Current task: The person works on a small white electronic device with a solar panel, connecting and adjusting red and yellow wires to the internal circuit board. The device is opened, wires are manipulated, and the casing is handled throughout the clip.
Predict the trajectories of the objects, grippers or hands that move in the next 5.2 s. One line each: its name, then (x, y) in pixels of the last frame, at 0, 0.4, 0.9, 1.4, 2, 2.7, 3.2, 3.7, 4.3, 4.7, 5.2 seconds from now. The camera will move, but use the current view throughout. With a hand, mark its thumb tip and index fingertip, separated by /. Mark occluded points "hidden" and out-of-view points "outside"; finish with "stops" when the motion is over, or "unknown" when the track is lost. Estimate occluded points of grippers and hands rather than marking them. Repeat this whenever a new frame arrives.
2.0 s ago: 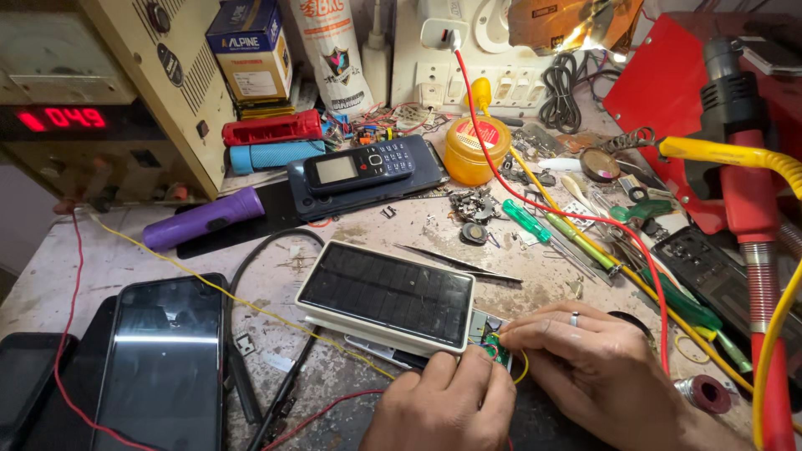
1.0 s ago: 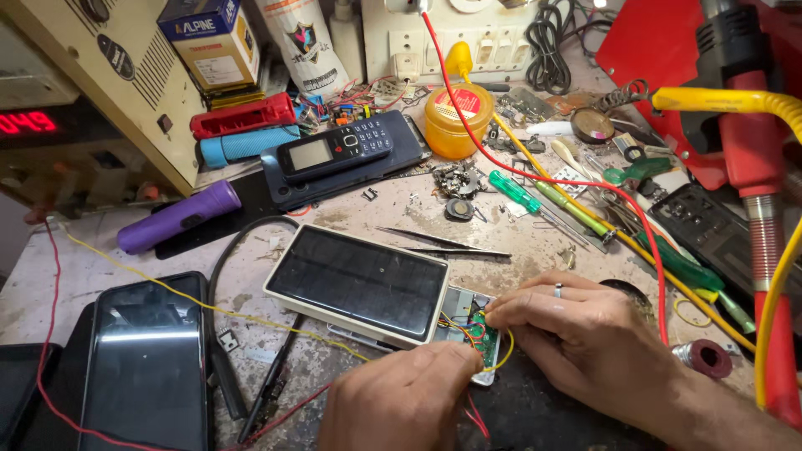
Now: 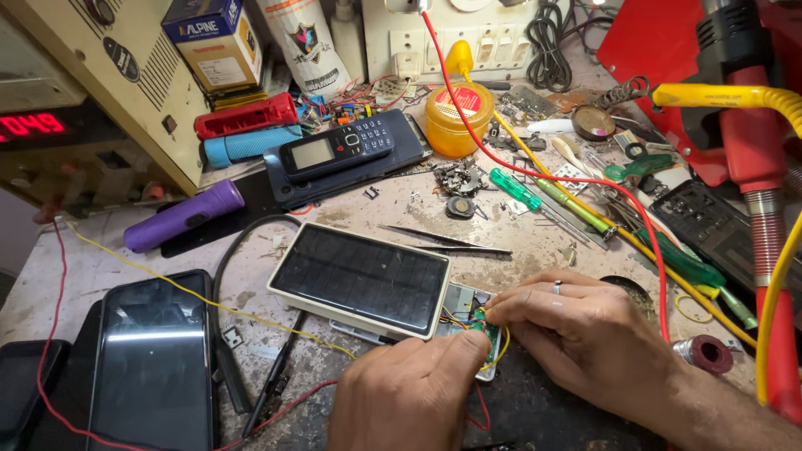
thin red wire: (238, 442) (236, 444) (236, 442) (239, 441) (240, 440) (241, 439) (242, 440) (243, 438) (253, 429) stops

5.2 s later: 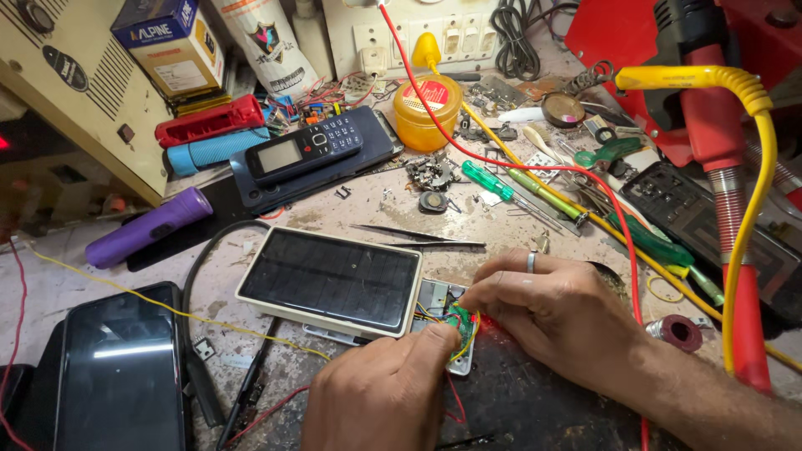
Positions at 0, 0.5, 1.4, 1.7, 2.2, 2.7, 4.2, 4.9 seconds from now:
thin red wire: (233, 438) (250, 438) outside outside outside outside outside outside
thin yellow wire: (223, 326) (229, 329) (234, 358) (235, 357) (243, 348) (243, 355) (249, 348) (250, 351)
left hand: (439, 361)/(448, 336) (430, 373)/(444, 348) (460, 406)/(467, 378) (473, 413)/(473, 383) (472, 408)/(468, 376) (470, 395)/(462, 380) (474, 398)/(467, 367) (476, 400)/(470, 367)
right hand: (490, 310)/(470, 303) (525, 382)/(535, 369) (567, 388)/(546, 366) (558, 375)/(535, 356) (546, 370)/(558, 361) (545, 373)/(546, 359) (513, 332)/(510, 314) (513, 333)/(510, 316)

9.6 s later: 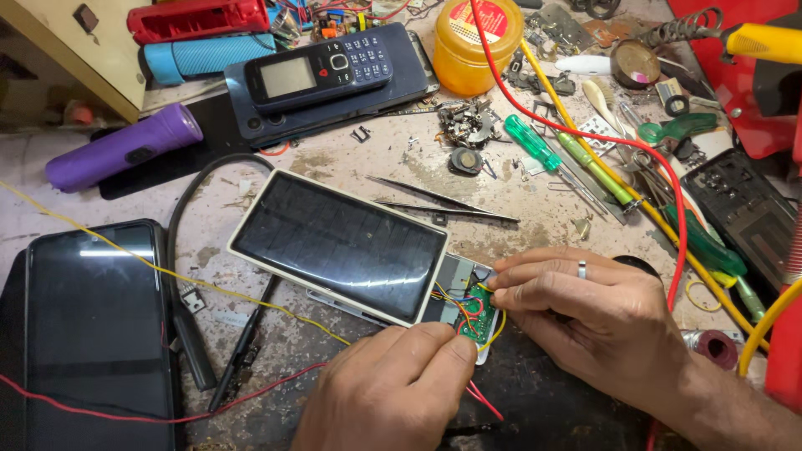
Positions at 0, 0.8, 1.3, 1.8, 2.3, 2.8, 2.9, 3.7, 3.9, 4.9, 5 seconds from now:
thin red wire: (175, 421) (182, 419) (181, 421) (182, 421) (181, 420) (183, 419) (183, 417) (182, 417) (182, 418) (190, 416) (191, 416)

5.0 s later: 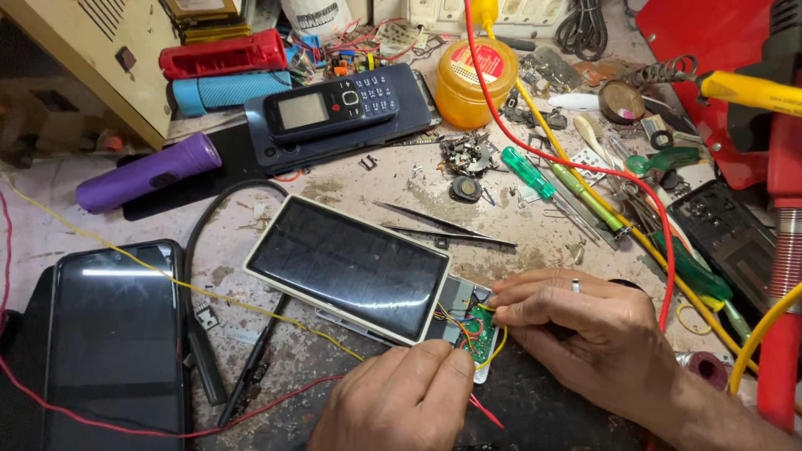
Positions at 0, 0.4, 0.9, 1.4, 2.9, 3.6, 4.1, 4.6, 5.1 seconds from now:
thin yellow wire: (251, 307) (251, 307) (251, 306) (250, 306) (209, 344) (200, 346) (188, 375) (183, 370) (185, 365)
left hand: (457, 386)/(458, 354) (458, 387)/(458, 352) (456, 386)/(455, 351) (454, 381)/(456, 348) (485, 368)/(457, 352) (471, 355)/(451, 342) (489, 372)/(472, 363) (485, 398)/(496, 377) (493, 389)/(499, 359)
right hand: (510, 330)/(510, 314) (509, 329)/(508, 315) (506, 328)/(509, 313) (507, 327)/(507, 315) (517, 414)/(494, 360) (523, 399)/(506, 362) (512, 374)/(510, 339) (521, 434)/(521, 334) (521, 366)/(525, 340)

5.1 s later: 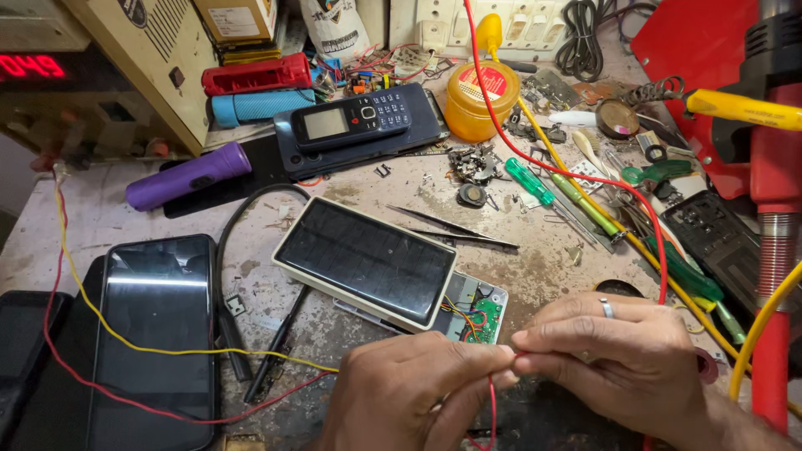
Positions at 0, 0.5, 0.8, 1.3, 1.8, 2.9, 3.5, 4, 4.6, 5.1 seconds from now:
thin red wire: (213, 421) (213, 424) (211, 421) (209, 418) (210, 416) (208, 413) (207, 414) (206, 410) (209, 410) (210, 400)
thin yellow wire: (211, 351) (210, 351) (209, 351) (207, 346) (210, 345) (209, 341) (211, 344) (213, 341) (245, 294) (249, 289)
left hand: (497, 384)/(503, 355) (498, 376)/(491, 360) (492, 379)/(496, 356) (479, 342)/(470, 335) (469, 326)/(469, 323) (484, 356)/(482, 341) (474, 334)/(467, 332) (475, 341)/(467, 328) (446, 321)/(442, 309) (460, 343)/(481, 328)
right hand: (525, 366)/(528, 340) (515, 369)/(517, 347) (526, 364)/(528, 348) (576, 309)/(560, 313) (528, 338)/(549, 321) (538, 368)/(545, 353) (510, 372)/(486, 351) (496, 377)/(481, 362) (544, 371)/(522, 342) (522, 389)/(522, 368)

